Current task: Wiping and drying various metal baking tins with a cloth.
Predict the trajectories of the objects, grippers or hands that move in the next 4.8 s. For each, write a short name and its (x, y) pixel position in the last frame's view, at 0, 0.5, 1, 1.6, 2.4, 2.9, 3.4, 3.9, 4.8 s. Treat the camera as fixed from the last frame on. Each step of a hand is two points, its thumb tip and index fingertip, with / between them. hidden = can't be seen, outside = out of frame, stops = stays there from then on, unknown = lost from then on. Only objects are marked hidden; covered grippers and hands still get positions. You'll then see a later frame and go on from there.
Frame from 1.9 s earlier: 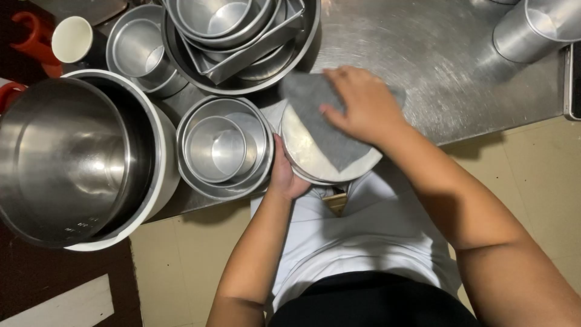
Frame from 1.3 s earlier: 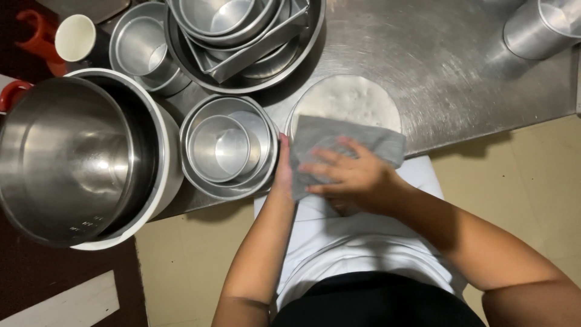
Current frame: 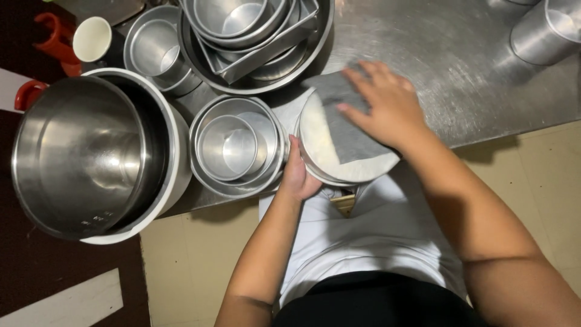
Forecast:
grey cloth: (356, 114) (356, 157) (357, 120) (349, 161) (376, 141) (319, 142) (338, 116) (395, 124) (512, 95)
large round cake tin: (349, 134) (355, 132) (350, 134) (355, 130) (350, 138) (350, 131) (349, 133) (352, 140) (438, 149)
left hand: (290, 135)/(326, 127) (290, 132)/(320, 128) (292, 134)/(327, 128) (292, 131)/(323, 126) (289, 135)/(323, 130) (289, 132)/(310, 109) (287, 132)/(318, 121) (288, 133)/(323, 129) (414, 212)/(398, 192)
right hand: (340, 109)/(345, 69) (330, 209)/(320, 172) (346, 108)/(344, 72) (318, 221)/(315, 174) (374, 159)/(387, 112) (285, 200)/(269, 162) (308, 100)/(321, 83) (400, 101)/(404, 110) (545, 89)/(511, 95)

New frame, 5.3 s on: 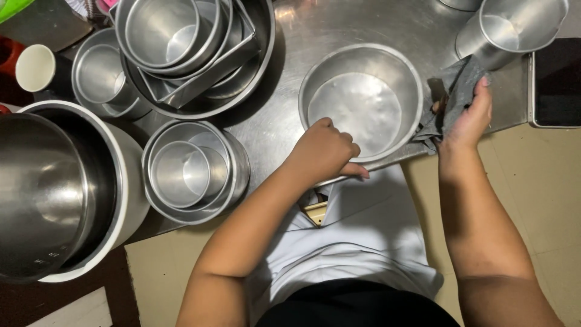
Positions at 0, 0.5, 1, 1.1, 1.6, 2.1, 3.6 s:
grey cloth: (454, 98) (452, 100) (443, 103) (442, 102) (441, 99) (439, 101) (425, 103)
large round cake tin: (360, 104) (376, 19) stops
small round cake tin: (182, 174) (182, 174) (182, 174) (182, 174) (182, 174) (240, 173) (223, 180)
stack of nested round tins: (195, 171) (195, 171) (195, 171) (195, 171) (195, 171) (231, 165) (219, 172)
left hand: (365, 178)/(340, 163) (381, 193)/(358, 193) (379, 148)/(366, 100) (374, 153)/(364, 106) (257, 202)/(250, 178) (270, 202)/(259, 191) (244, 209)/(232, 213)
right hand: (489, 79)/(466, 74) (486, 80)/(470, 71) (480, 78)/(465, 69) (478, 78)/(464, 69) (478, 75)/(470, 66) (475, 76)/(467, 64) (450, 78)/(446, 81)

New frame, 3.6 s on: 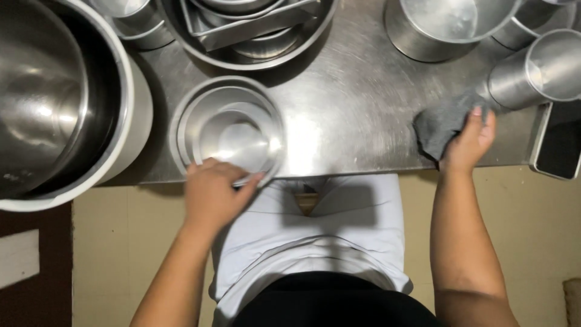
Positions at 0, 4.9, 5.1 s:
grey cloth: (447, 124) (408, 137) (408, 137)
small round cake tin: (231, 141) (216, 137) (210, 138)
stack of nested round tins: (228, 132) (210, 132) (210, 132)
smartphone: (558, 139) hidden (559, 127)
left hand: (261, 176)/(244, 177) (247, 169)/(232, 176) (243, 172)/(228, 173)

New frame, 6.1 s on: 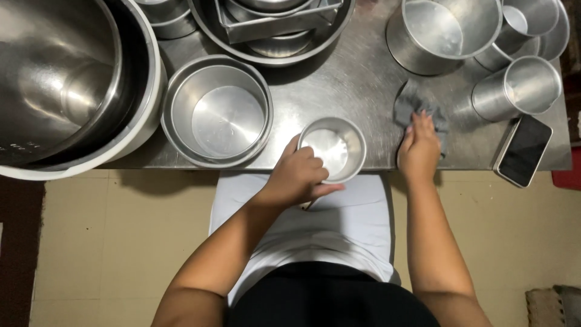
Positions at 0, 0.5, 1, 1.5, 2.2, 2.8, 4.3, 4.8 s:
grey cloth: (419, 114) (356, 149) (372, 164) (377, 170) (376, 174) (386, 162) (370, 149) (398, 146)
small round cake tin: (331, 150) (336, 134) (345, 151) (358, 157) (362, 156) (365, 145) (344, 146) (360, 128)
left hand: (338, 192)/(314, 183) (331, 181)/(323, 157) (331, 166)/(338, 143) (361, 156)/(371, 147) (362, 151)/(371, 144) (386, 128)/(382, 130) (374, 126)/(359, 130) (354, 151)/(365, 128)
right hand: (407, 129)/(412, 115) (333, 178)/(339, 157) (327, 191)/(326, 178) (323, 188)/(327, 179) (316, 193)/(318, 177) (323, 180)/(330, 167) (318, 178)/(328, 172) (337, 163)/(332, 144)

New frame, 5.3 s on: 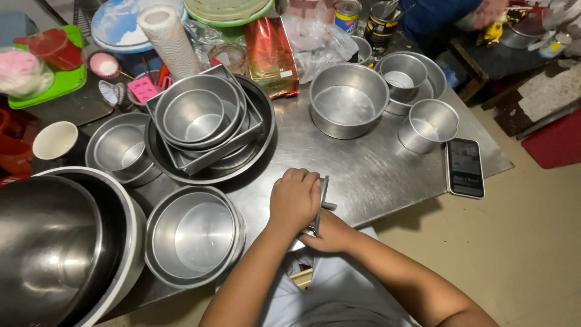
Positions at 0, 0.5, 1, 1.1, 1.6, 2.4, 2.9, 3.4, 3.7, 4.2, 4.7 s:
grey cloth: (325, 206) (323, 209) (326, 199) (326, 201) (325, 208) (324, 208) (325, 206) (325, 199) (328, 193) (321, 197) (329, 193)
small round cake tin: (304, 202) (305, 203) (304, 203) (303, 207) (295, 216) (294, 216) (295, 210) (303, 198) (301, 195) (293, 206) (308, 204)
left hand: (318, 184)/(317, 176) (318, 178)/(313, 179) (316, 183)/(314, 182) (313, 192)/(313, 185) (301, 241)/(300, 221) (301, 242)/(299, 223) (302, 227)/(302, 208) (316, 179)/(315, 173) (314, 174)/(309, 173) (301, 224)/(297, 200) (330, 194)/(324, 191)
right hand: (301, 238)/(291, 225) (296, 240)/(286, 223) (303, 232)/(296, 220) (305, 235)/(298, 220) (301, 241)/(299, 228) (299, 243)/(298, 231) (297, 238)/(294, 223) (298, 232)/(289, 212) (302, 223)/(296, 211) (306, 231)/(300, 218) (307, 227)/(300, 212)

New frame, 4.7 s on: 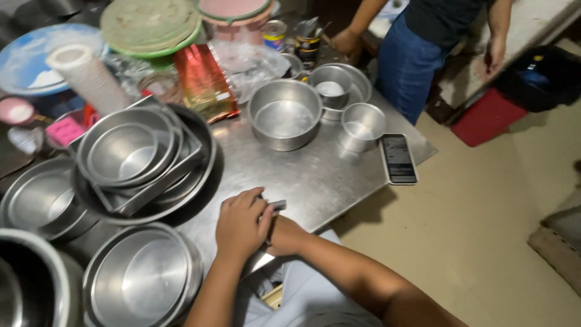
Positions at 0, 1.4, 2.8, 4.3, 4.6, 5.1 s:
grey cloth: (277, 206) (256, 206) (256, 193) (227, 243) (226, 240) (238, 237)
small round cake tin: (252, 223) (264, 246) (244, 231) (242, 250) (253, 248) (249, 241)
left hand: (272, 209)/(266, 207) (243, 250)/(242, 252) (259, 259)/(256, 245) (270, 261)/(259, 239) (273, 268)/(271, 256) (264, 257)/(258, 235)
right hand: (260, 245)/(252, 231) (259, 187)/(255, 201) (273, 226)/(263, 223) (221, 228)/(217, 221) (217, 223)/(230, 221) (259, 261)/(256, 230)

